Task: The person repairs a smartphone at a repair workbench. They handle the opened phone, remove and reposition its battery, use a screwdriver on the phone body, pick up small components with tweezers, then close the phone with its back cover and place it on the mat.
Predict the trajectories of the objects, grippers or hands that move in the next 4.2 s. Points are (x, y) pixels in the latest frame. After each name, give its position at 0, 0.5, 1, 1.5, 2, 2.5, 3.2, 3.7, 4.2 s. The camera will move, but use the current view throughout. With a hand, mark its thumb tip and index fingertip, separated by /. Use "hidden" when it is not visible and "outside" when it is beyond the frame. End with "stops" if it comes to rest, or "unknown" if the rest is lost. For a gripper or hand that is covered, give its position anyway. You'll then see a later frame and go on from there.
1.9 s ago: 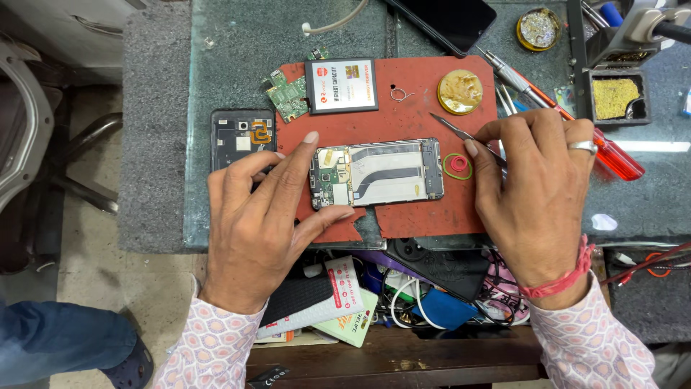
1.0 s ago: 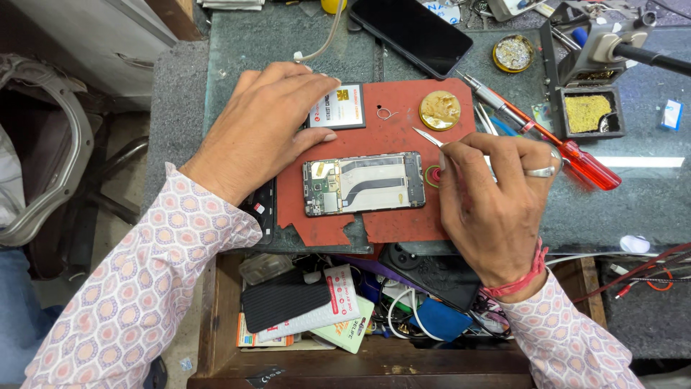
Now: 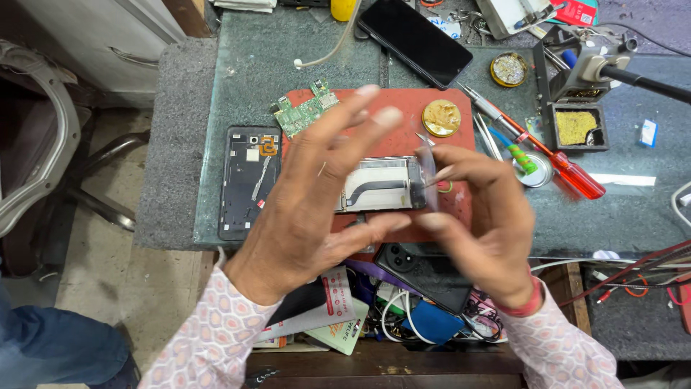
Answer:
white-labelled phone battery: (428, 173) (419, 224) (413, 242) (407, 245) (407, 245) (406, 245) (378, 264) (376, 266) (368, 276)
left hand: (404, 226)/(388, 115) (391, 232)/(393, 164) (381, 232)/(377, 205) (381, 231)/(368, 191) (378, 228)/(366, 188) (378, 227)/(365, 188) (322, 183)/(302, 154) (321, 181)/(303, 154) (306, 168)/(295, 157)
right hand: (423, 223)/(450, 175) (480, 218)/(401, 207) (462, 234)/(394, 230) (456, 243)/(394, 237) (452, 242)/(393, 238) (452, 246)/(392, 237) (424, 286)/(379, 255) (420, 292)/(379, 255) (408, 304)/(373, 263)

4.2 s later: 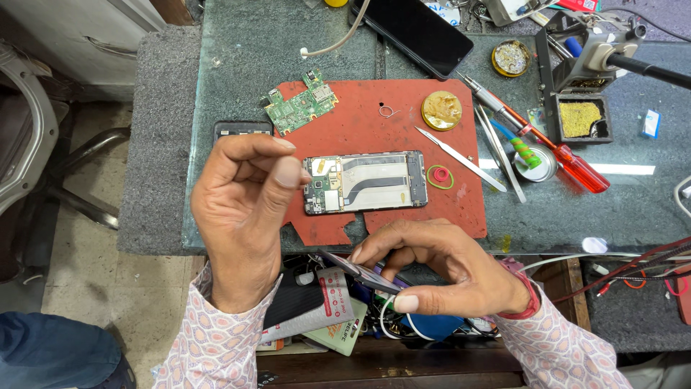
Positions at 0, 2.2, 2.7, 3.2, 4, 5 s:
white-labelled phone battery: (362, 273) (380, 89) stops
black phone battery: hidden hidden hidden (437, 22) (378, 175) (375, 178)
left hand: (294, 161)/(282, 150) (436, 316)/(451, 301) (426, 295)/(444, 282) (374, 227)/(381, 196) (357, 215)/(340, 144) (360, 209)/(347, 163)

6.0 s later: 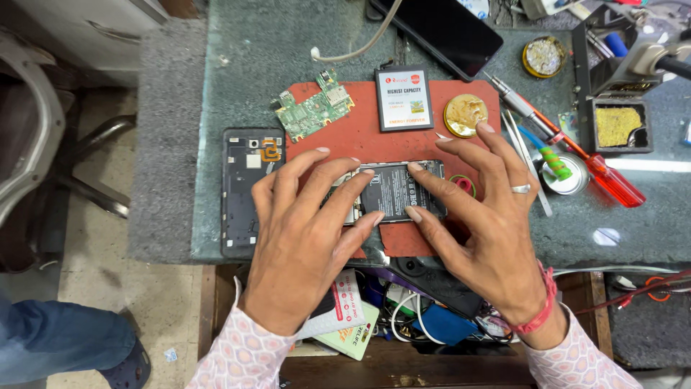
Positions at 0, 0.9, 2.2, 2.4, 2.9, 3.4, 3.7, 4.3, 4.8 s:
left hand: (375, 225)/(365, 175) (345, 232)/(339, 203) (342, 239)/(356, 206) (317, 228)/(314, 191) (245, 213)/(233, 194) (258, 204)/(243, 200) (280, 211)/(267, 203) (387, 234)/(392, 224) (380, 245)/(380, 236)
right hand: (414, 214)/(418, 170) (384, 244)/(370, 213) (391, 246)/(378, 215) (401, 237)/(393, 214) (409, 230)/(402, 216) (406, 230)/(401, 216) (410, 230)/(406, 207) (422, 224)/(419, 211) (424, 222)/(420, 202)

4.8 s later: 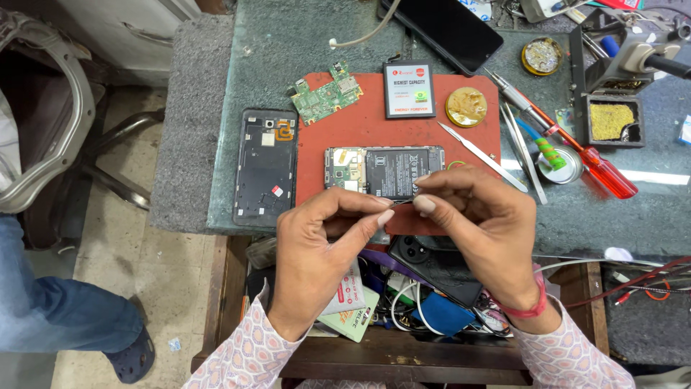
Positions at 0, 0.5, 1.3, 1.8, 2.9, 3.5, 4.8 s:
silver precision screwdriver with red cap: (516, 98) (516, 98) (516, 98) (516, 98) (516, 98) (512, 92) (281, 194)
small metal connector bracket: (401, 201) (356, 159) (352, 161) (352, 164) hidden hidden hidden
left hand: (382, 220)/(382, 212) (336, 226)/(334, 194) (342, 231)/(345, 194) (344, 238)/(354, 196) (353, 232)/(359, 199) (335, 233)/(319, 196) (275, 226)/(214, 190)
right hand: (424, 201)/(421, 183) (369, 163)/(360, 150) (366, 164)/(358, 152) (363, 165)/(356, 152) (588, 161)/(595, 146) (516, 96)/(525, 89) (288, 205)/(280, 164)

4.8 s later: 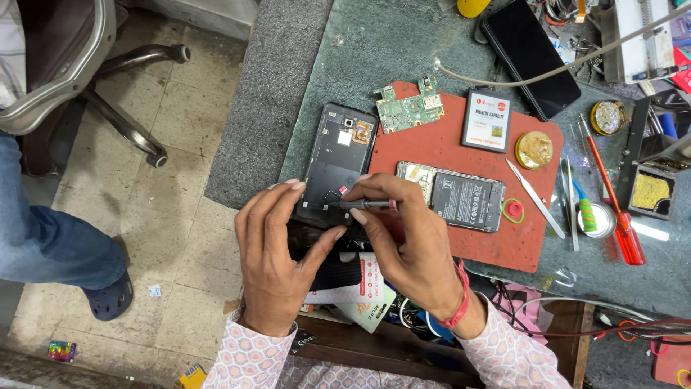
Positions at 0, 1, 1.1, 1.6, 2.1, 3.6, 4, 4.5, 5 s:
silver precision screwdriver with red cap: (362, 204) (482, 229) (488, 231) (502, 247) (500, 249) (467, 170) (464, 168) (463, 170) (471, 167)
left hand: (340, 228)/(297, 186) (330, 212)/(322, 203) (329, 209)/(321, 202) (393, 227)/(378, 220) (430, 253)/(423, 240) (433, 215)/(451, 145) (433, 216)/(447, 144) stops
right hand: (364, 215)/(373, 180) (472, 236)/(520, 210) (479, 237)/(529, 212) (499, 249)/(544, 221) (503, 253)/(538, 222) (476, 176)/(494, 133) (472, 177)/(489, 132) (469, 178)/(481, 137) (468, 175)/(481, 134)

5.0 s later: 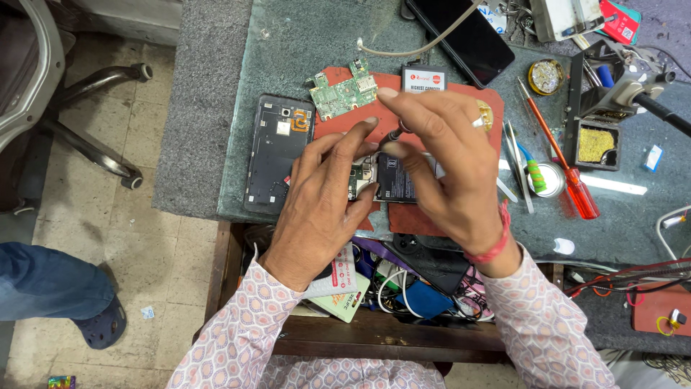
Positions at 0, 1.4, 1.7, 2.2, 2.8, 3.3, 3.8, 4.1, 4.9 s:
silver precision screwdriver with red cap: (393, 135) (467, 170) (465, 227) (464, 272) hidden hidden hidden hidden hidden
smartphone in dark case: (434, 266) (434, 266) (421, 261) (444, 258) (445, 255) (448, 258) (444, 259) (443, 259) (431, 268)
left hand: (374, 193)/(368, 121) (371, 195)/(367, 152) (377, 278)/(384, 255) (400, 280)/(412, 239) (410, 270)/(411, 231) (405, 264)/(394, 228) (398, 261)/(396, 224) (397, 262)/(398, 222) (379, 287)/(396, 240)
right hand: (393, 144)/(389, 99) (443, 180)/(458, 142) (423, 297)/(436, 254) (458, 281)/(455, 259) (454, 286)/(470, 240) (465, 288)/(474, 252) (466, 292)/(469, 253) (466, 289)/(468, 251) (450, 299)/(444, 260)

